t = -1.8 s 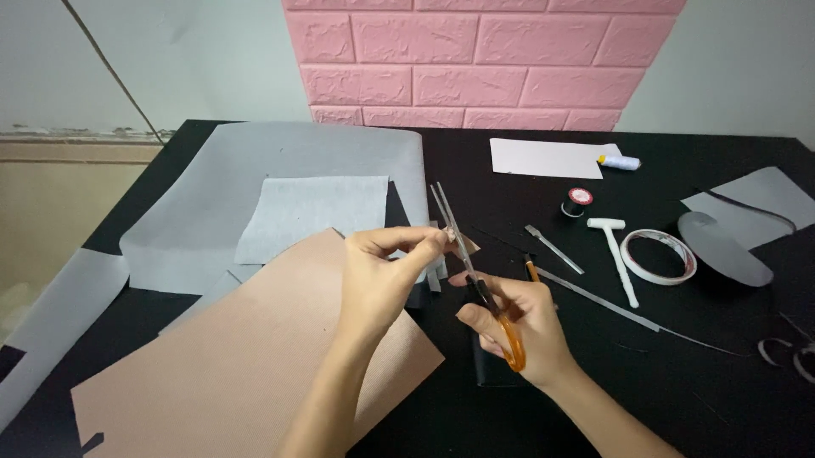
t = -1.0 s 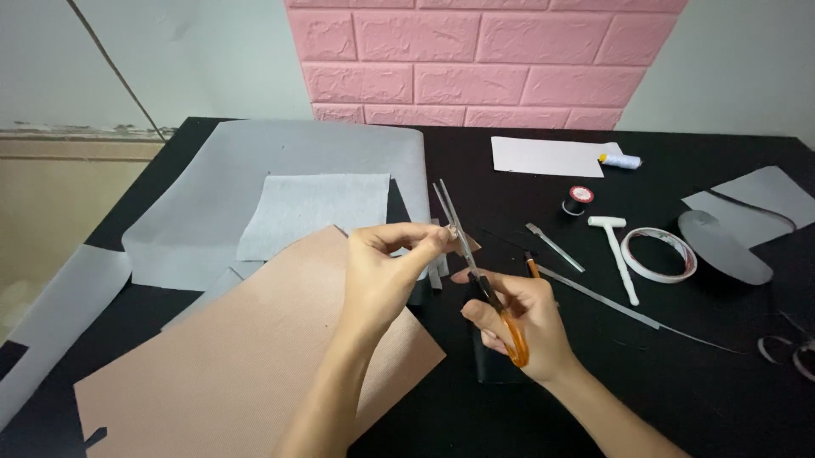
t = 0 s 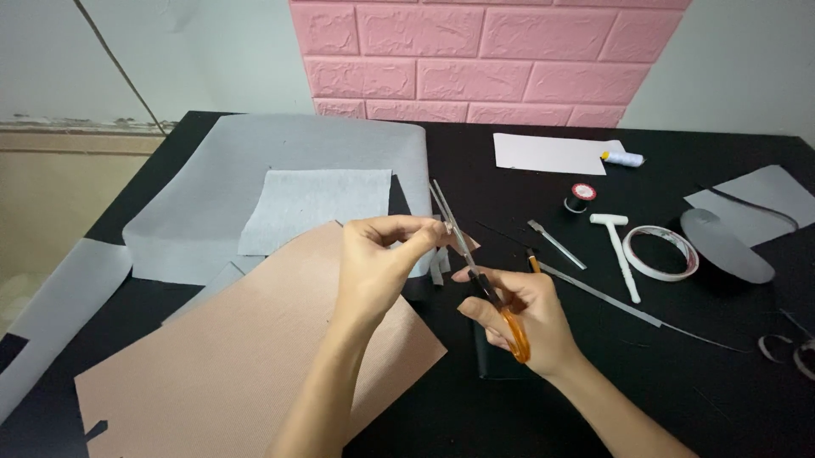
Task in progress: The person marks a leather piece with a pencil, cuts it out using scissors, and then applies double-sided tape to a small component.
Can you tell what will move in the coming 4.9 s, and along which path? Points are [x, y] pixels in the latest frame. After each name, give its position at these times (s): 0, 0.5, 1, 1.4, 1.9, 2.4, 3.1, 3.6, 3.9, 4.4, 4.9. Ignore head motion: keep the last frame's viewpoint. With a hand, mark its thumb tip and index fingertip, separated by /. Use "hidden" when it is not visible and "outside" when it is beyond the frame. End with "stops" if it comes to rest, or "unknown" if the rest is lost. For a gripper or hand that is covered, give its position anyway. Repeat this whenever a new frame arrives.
orange-handled scissors: [478, 276] [477, 277] [477, 272] [478, 268] [474, 272] [475, 271] [473, 269] [523, 237] [532, 235] [539, 232] [506, 248]
tiny brown leather cutout: [448, 228] [446, 228] [447, 225] [451, 223] [446, 223] [445, 223] [439, 223] [476, 249] [483, 257] [479, 249] [487, 259]
brown leather scrap: [469, 242] [466, 243] [467, 238] [472, 232] [464, 239] [464, 239] [451, 247] [454, 296] [454, 296] [454, 296] hidden
left hand: [443, 226]/[449, 229] [448, 228]/[450, 218] [434, 218]/[442, 220] [448, 225]/[447, 221] [443, 223]/[445, 218] [443, 225]/[445, 219] [435, 224]/[436, 225] [483, 253]/[478, 248] [480, 267]/[484, 259] [473, 252]/[477, 242] [487, 262]/[487, 262]
right hand: [463, 306]/[453, 287] [458, 303]/[456, 291] [461, 297]/[457, 280] [460, 295]/[457, 280] [459, 298]/[455, 283] [457, 298]/[457, 279] [459, 298]/[459, 277] [488, 260]/[492, 229] [497, 262]/[501, 232] [507, 255]/[506, 229] [489, 263]/[499, 233]

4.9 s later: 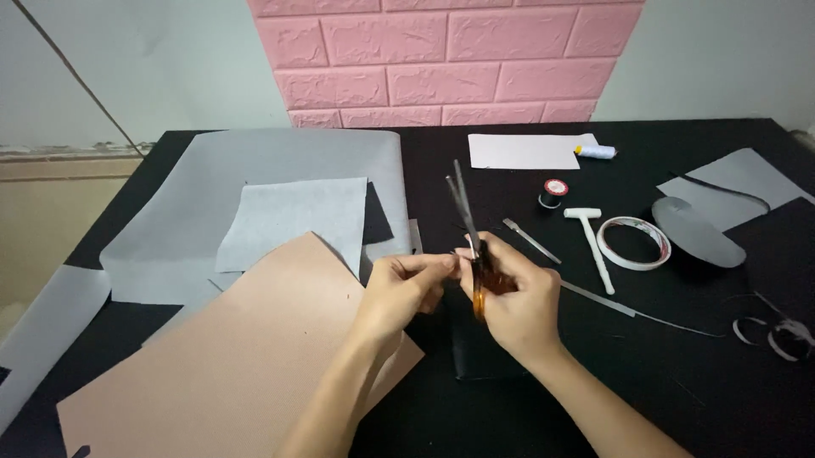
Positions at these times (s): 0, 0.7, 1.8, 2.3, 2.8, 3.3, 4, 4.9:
orange-handled scissors: [475, 248] [531, 218] [575, 274] [569, 252] stops
white double-sided tape roll: [633, 243] [633, 243] [633, 243] [633, 243] [629, 242] [475, 247] [492, 277] [492, 286]
tiny brown leather cutout: [455, 261] [459, 260] [474, 274] [487, 301] [487, 325] [497, 324] stops
left hand: [458, 264]/[459, 263] [456, 265]/[465, 262] [472, 276]/[477, 272] [479, 297]/[487, 306] [484, 327]/[488, 325] [470, 273]/[448, 206] [480, 274]/[494, 256] [488, 279]/[497, 269]
right hand: [458, 264]/[466, 234] [497, 247]/[529, 218] [562, 311]/[578, 284] [661, 236]/[656, 223] [621, 266]/[616, 257] [499, 268]/[484, 261] [511, 292]/[490, 274] [525, 292]/[491, 278]

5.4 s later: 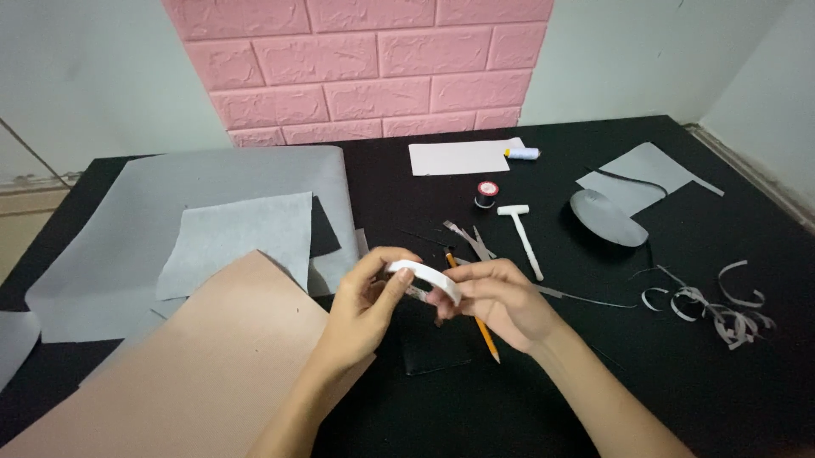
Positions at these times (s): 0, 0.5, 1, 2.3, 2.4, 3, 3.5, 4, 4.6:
orange-handled scissors: [480, 251] [480, 251] [480, 251] [513, 275] [527, 259] [509, 284] [495, 290] [493, 290] [524, 265]
white double-sided tape roll: [423, 282] [436, 253] [433, 266] [403, 288] [408, 287] [416, 299] [427, 314] [427, 314] [358, 256]
left hand: [409, 270]/[419, 264] [426, 277]/[425, 269] [411, 269]/[412, 263] [406, 266]/[400, 248] [415, 279]/[400, 247] [431, 312]/[424, 262] [442, 334]/[440, 284] [440, 330]/[439, 277] [369, 261]/[368, 214]
right hand: [459, 287]/[429, 280] [438, 291]/[429, 267] [437, 283]/[428, 270] [508, 308]/[519, 287] [522, 290]/[534, 265] [528, 319]/[502, 274] [513, 327]/[487, 283] [512, 320]/[488, 282] [537, 292]/[535, 262]

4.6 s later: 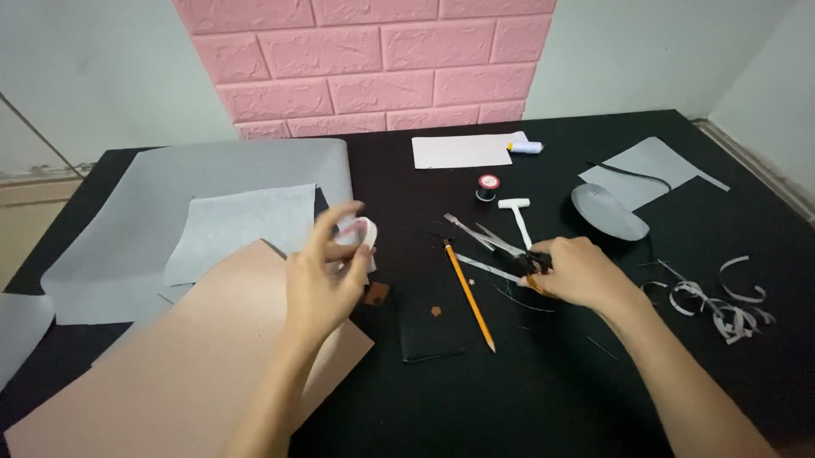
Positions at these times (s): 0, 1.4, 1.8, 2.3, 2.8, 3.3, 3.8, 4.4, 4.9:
white double-sided tape roll: [354, 244] [345, 260] stops
tiny brown leather cutout: [436, 310] [404, 241] [403, 251] [406, 248] [406, 251] [405, 251] [404, 255] [410, 252] [409, 258]
small white snippet of tape: hidden [386, 241] [393, 247] [405, 248] [407, 252] [406, 251] hidden hidden [408, 259]
left hand: [366, 251]/[366, 205] [384, 242]/[387, 234] [394, 250]/[394, 237] [400, 257]/[383, 212] [403, 259]/[371, 234] [398, 254]/[366, 249] [405, 258]/[367, 262] [412, 260]/[407, 256] [404, 262]/[408, 268]
right hand: [533, 284]/[532, 255] [411, 245]/[400, 239] [409, 256]/[400, 247] [417, 254]/[411, 244] [415, 261]/[412, 245] [413, 263]/[409, 249] [415, 256]/[404, 257] [416, 248]/[405, 248] [412, 258]/[399, 257]

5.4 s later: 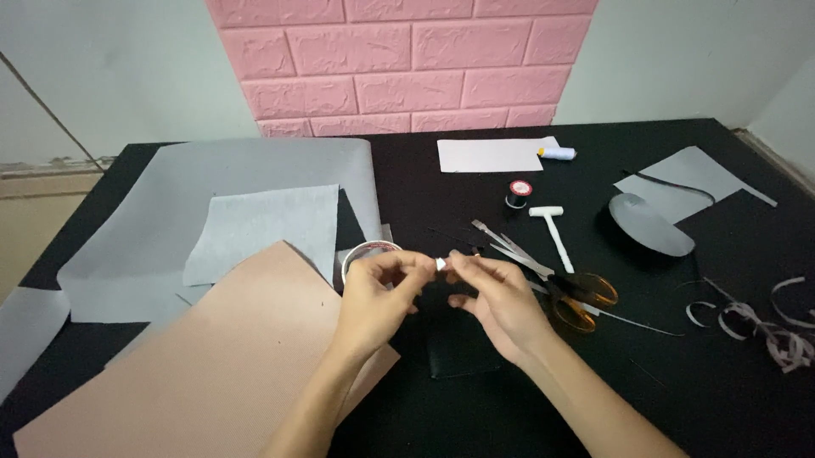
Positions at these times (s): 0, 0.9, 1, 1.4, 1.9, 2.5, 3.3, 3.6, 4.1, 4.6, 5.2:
right hand: [454, 260]/[436, 261] [445, 272]/[439, 261] [448, 273]/[441, 264] [453, 275]/[442, 269] [451, 276]/[442, 270] stops

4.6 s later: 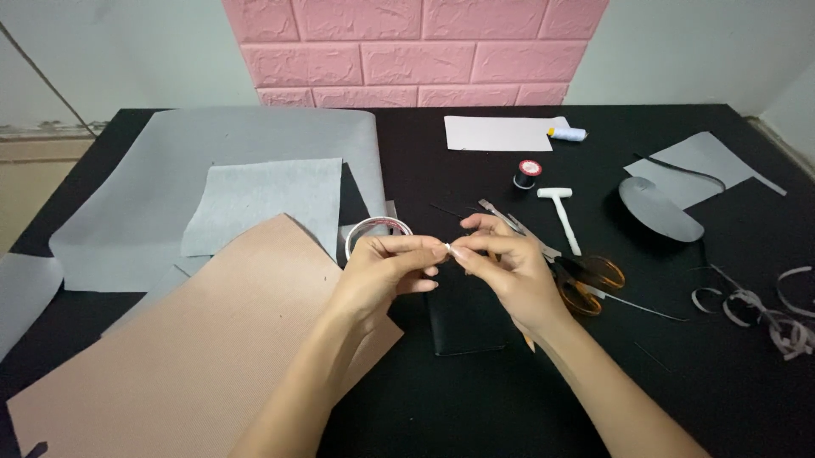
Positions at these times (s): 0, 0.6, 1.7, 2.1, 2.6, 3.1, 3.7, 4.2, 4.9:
tiny brown leather cutout: [448, 248] [447, 247] [454, 240] [452, 246] [455, 237] [527, 191] [462, 234] [441, 239] [447, 242]
small white snippet of tape: [447, 247] [445, 246] [454, 239] [435, 233] [412, 226] [546, 344] [546, 344] hidden hidden
left hand: [444, 254]/[444, 245] [443, 253]/[443, 248] [446, 248]/[453, 240] [444, 251]/[450, 242] [406, 229]/[411, 225] [502, 280]/[507, 275] [456, 238]/[460, 229] [442, 245]/[441, 240] [448, 246]/[447, 239]
right hand: [453, 256]/[446, 247] [456, 258]/[446, 246] [464, 250]/[460, 243] [459, 256]/[453, 250] [467, 249]/[464, 238] [532, 202]/[527, 197] [472, 243]/[465, 233] [463, 252]/[461, 235] [455, 249]/[458, 247]

